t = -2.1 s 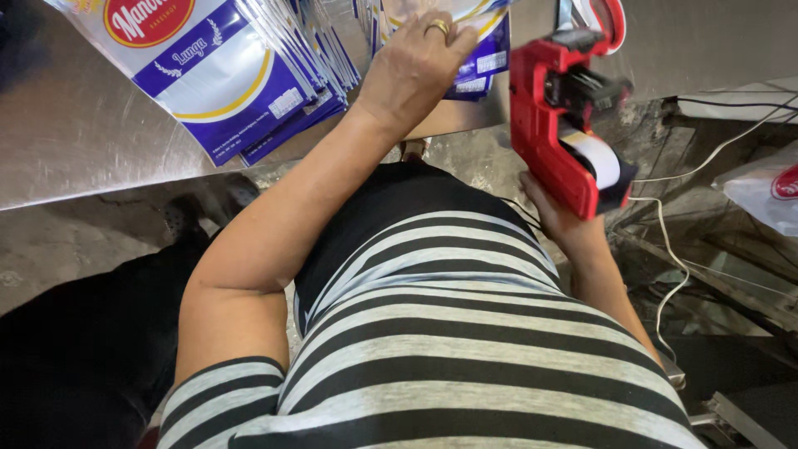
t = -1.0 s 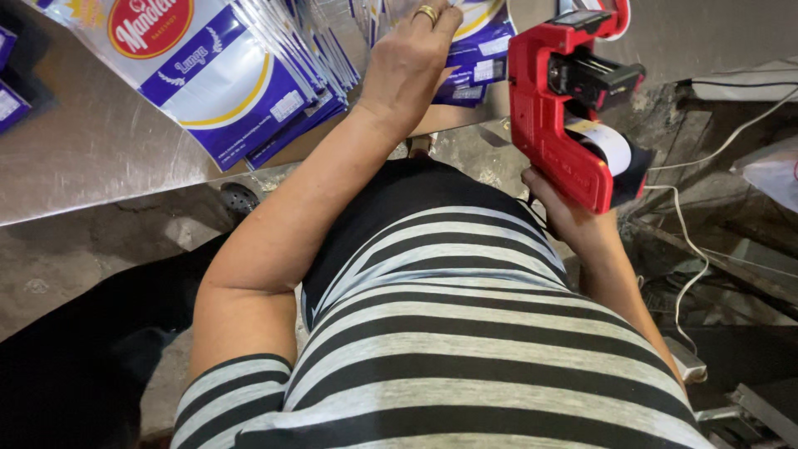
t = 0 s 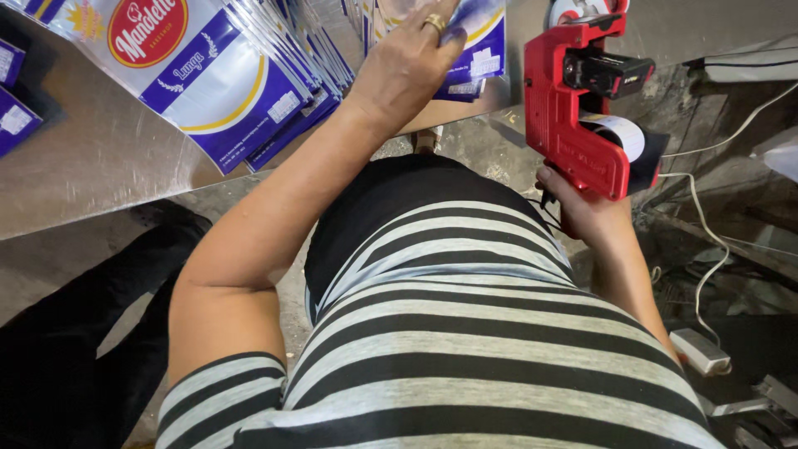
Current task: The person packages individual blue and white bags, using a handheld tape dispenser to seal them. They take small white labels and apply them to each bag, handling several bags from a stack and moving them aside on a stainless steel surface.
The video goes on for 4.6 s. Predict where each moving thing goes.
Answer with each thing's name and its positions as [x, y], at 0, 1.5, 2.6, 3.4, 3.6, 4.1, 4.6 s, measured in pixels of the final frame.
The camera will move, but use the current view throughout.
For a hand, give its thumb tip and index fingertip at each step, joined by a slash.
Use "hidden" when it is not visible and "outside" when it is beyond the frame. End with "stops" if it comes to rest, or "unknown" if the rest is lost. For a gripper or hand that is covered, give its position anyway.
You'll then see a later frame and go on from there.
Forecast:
red handheld label gun: [581, 107] [533, 88] [568, 90] [589, 95] [559, 77] [599, 78] [591, 56]
small stack of blue and white bags: [459, 37] [444, 30] [455, 26] stops
left hand: [456, 66]/[462, 25] [454, 55]/[443, 11] [443, 9]/outside [448, 17]/outside [446, 8]/outside [455, 9]/[432, 4] outside
right hand: [546, 175]/[554, 160] [515, 157]/[533, 120] [535, 148]/[545, 132] [547, 155]/[555, 147] [531, 136]/[542, 118] [575, 148]/[575, 120] [549, 121]/[557, 96]

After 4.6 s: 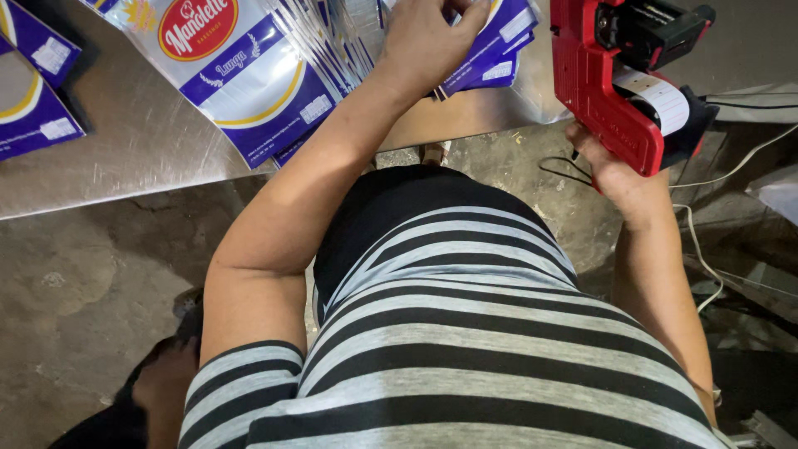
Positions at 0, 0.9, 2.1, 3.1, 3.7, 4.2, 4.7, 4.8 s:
red handheld label gun: [618, 75] [622, 97] [590, 121] [600, 136] [598, 122] [619, 98] [585, 92] [595, 98]
small stack of blue and white bags: [486, 37] [487, 25] [485, 42] [491, 37] [492, 45] [496, 40] [482, 20] [481, 21]
left hand: [483, 7]/[468, 9] [486, 69]/[484, 11] [459, 43]/[486, 19] [469, 65]/[480, 39] [500, 28]/[475, 29] [485, 17]/[480, 11] [474, 45]/[481, 15] [473, 51]/[478, 23]
right hand: [572, 136]/[582, 112] [588, 169]/[595, 149] [545, 176]/[548, 172] [558, 193]/[570, 180] [551, 176]/[563, 165] [569, 158]/[577, 138] [569, 159]/[583, 112] [575, 166]/[591, 122]

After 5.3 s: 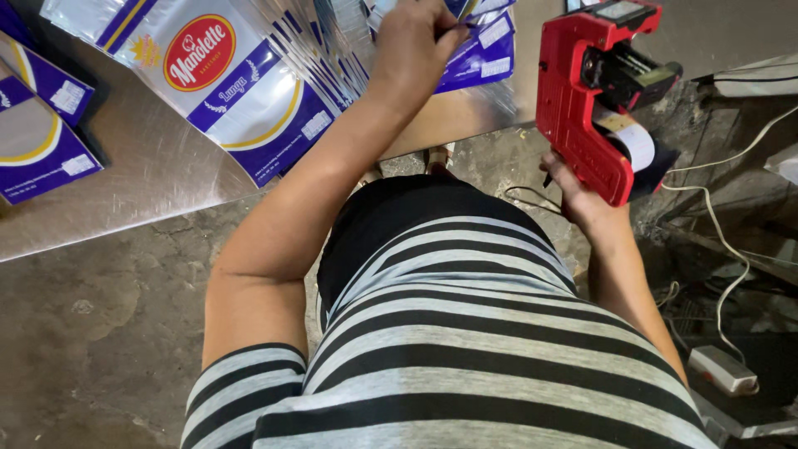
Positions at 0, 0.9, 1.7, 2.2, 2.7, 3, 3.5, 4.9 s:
red handheld label gun: [596, 102] [598, 105] [598, 103] [570, 79] [604, 103] [601, 105] [584, 109] [610, 109]
small stack of blue and white bags: [469, 37] [470, 33] [478, 47] [474, 41] [478, 31] [477, 33] [486, 30] [489, 40]
left hand: [465, 27]/[453, 22] [468, 55]/[471, 19] [470, 9]/[464, 7] [470, 40]/outside [470, 55]/[471, 35] [459, 46]/[473, 25] [478, 73]/[476, 35] [485, 16]/[473, 16]
right hand: [551, 163]/[556, 150] [578, 176]/[585, 136] [554, 160]/[565, 149] [564, 146]/[574, 98] [564, 171]/[574, 153] [556, 165]/[565, 151] [543, 169]/[552, 158] [562, 168]/[573, 156]

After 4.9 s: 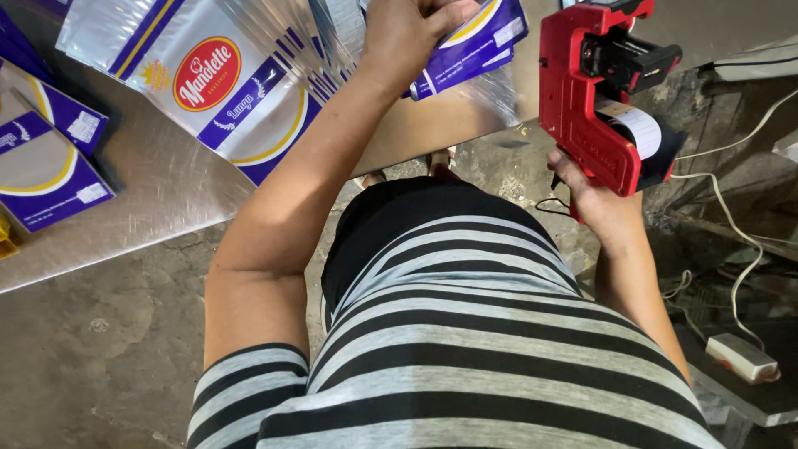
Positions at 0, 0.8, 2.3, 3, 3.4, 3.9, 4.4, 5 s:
red handheld label gun: [598, 97] [605, 108] [605, 107] [594, 95] [552, 91] [596, 108] [580, 103] [538, 84]
left hand: [465, 14]/[453, 15] [465, 64]/[460, 31] [469, 44]/[457, 38] [467, 21]/[460, 22] [461, 50]/[476, 17] [464, 43]/[457, 37] [447, 38]/[467, 20] [464, 53]/[471, 8]
right hand: [554, 160]/[564, 147] [569, 179]/[584, 149] [557, 163]/[565, 154] [547, 152]/[558, 138] [537, 153]/[558, 115] [554, 167]/[564, 152] [539, 160]/[548, 147] [521, 146]/[547, 106]

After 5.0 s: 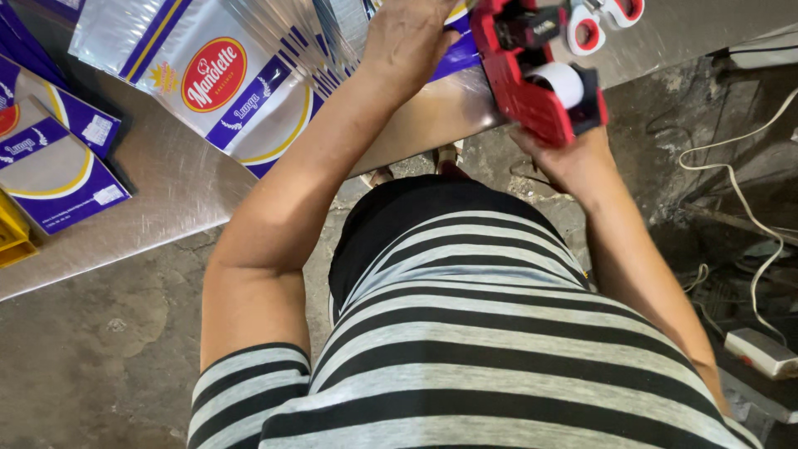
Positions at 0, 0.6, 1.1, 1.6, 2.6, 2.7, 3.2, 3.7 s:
red handheld label gun: [534, 70] [595, 94] [560, 63] [590, 90] [561, 83] [578, 82] [601, 73] [539, 69]
small stack of blue and white bags: [451, 32] [458, 29] [454, 28] [463, 18] [458, 10] [457, 15] [455, 24] [450, 20]
left hand: [457, 40]/outside [463, 22]/[445, 23] [442, 4]/outside [459, 47]/[455, 16] [450, 41]/[456, 3] [455, 59]/[459, 10] [464, 7]/[446, 5] [439, 12]/outside
right hand: [518, 135]/[545, 92] [551, 154]/[557, 142] [525, 128]/[539, 105] [554, 159]/[565, 132] [546, 151]/[570, 104] [551, 154]/[573, 118] [548, 133]/[562, 116] [524, 132]/[550, 83]

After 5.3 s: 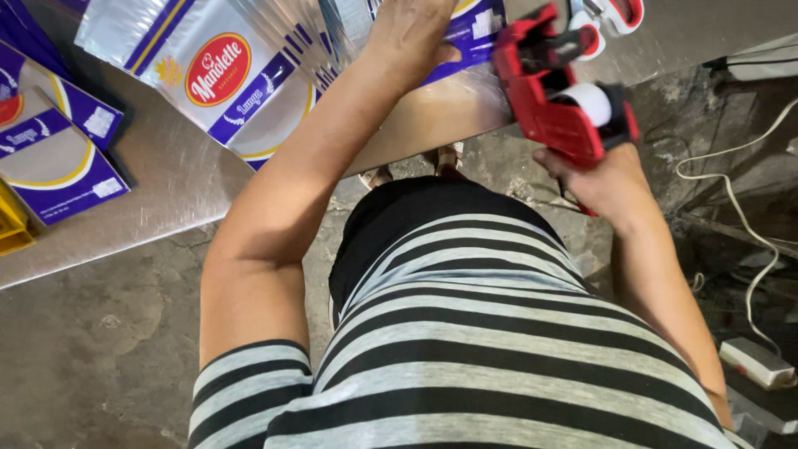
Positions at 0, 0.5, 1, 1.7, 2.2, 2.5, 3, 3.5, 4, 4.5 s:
red handheld label gun: [559, 90] [597, 96] [545, 78] [607, 108] [588, 95] [578, 94] [564, 120] [601, 110] [593, 111] [584, 130]
small stack of blue and white bags: hidden [465, 34] [453, 42] [453, 22] [462, 33] [462, 37] [455, 21] [455, 16] [456, 23] [457, 39]
right hand: [536, 158]/[564, 114] [546, 155]/[554, 144] [518, 137]/[539, 101] [559, 163]/[567, 146] [551, 147]/[561, 133] [542, 151]/[554, 140] [545, 178]/[576, 133] [557, 165]/[574, 147] [552, 160]/[569, 142] [544, 174]/[556, 153]

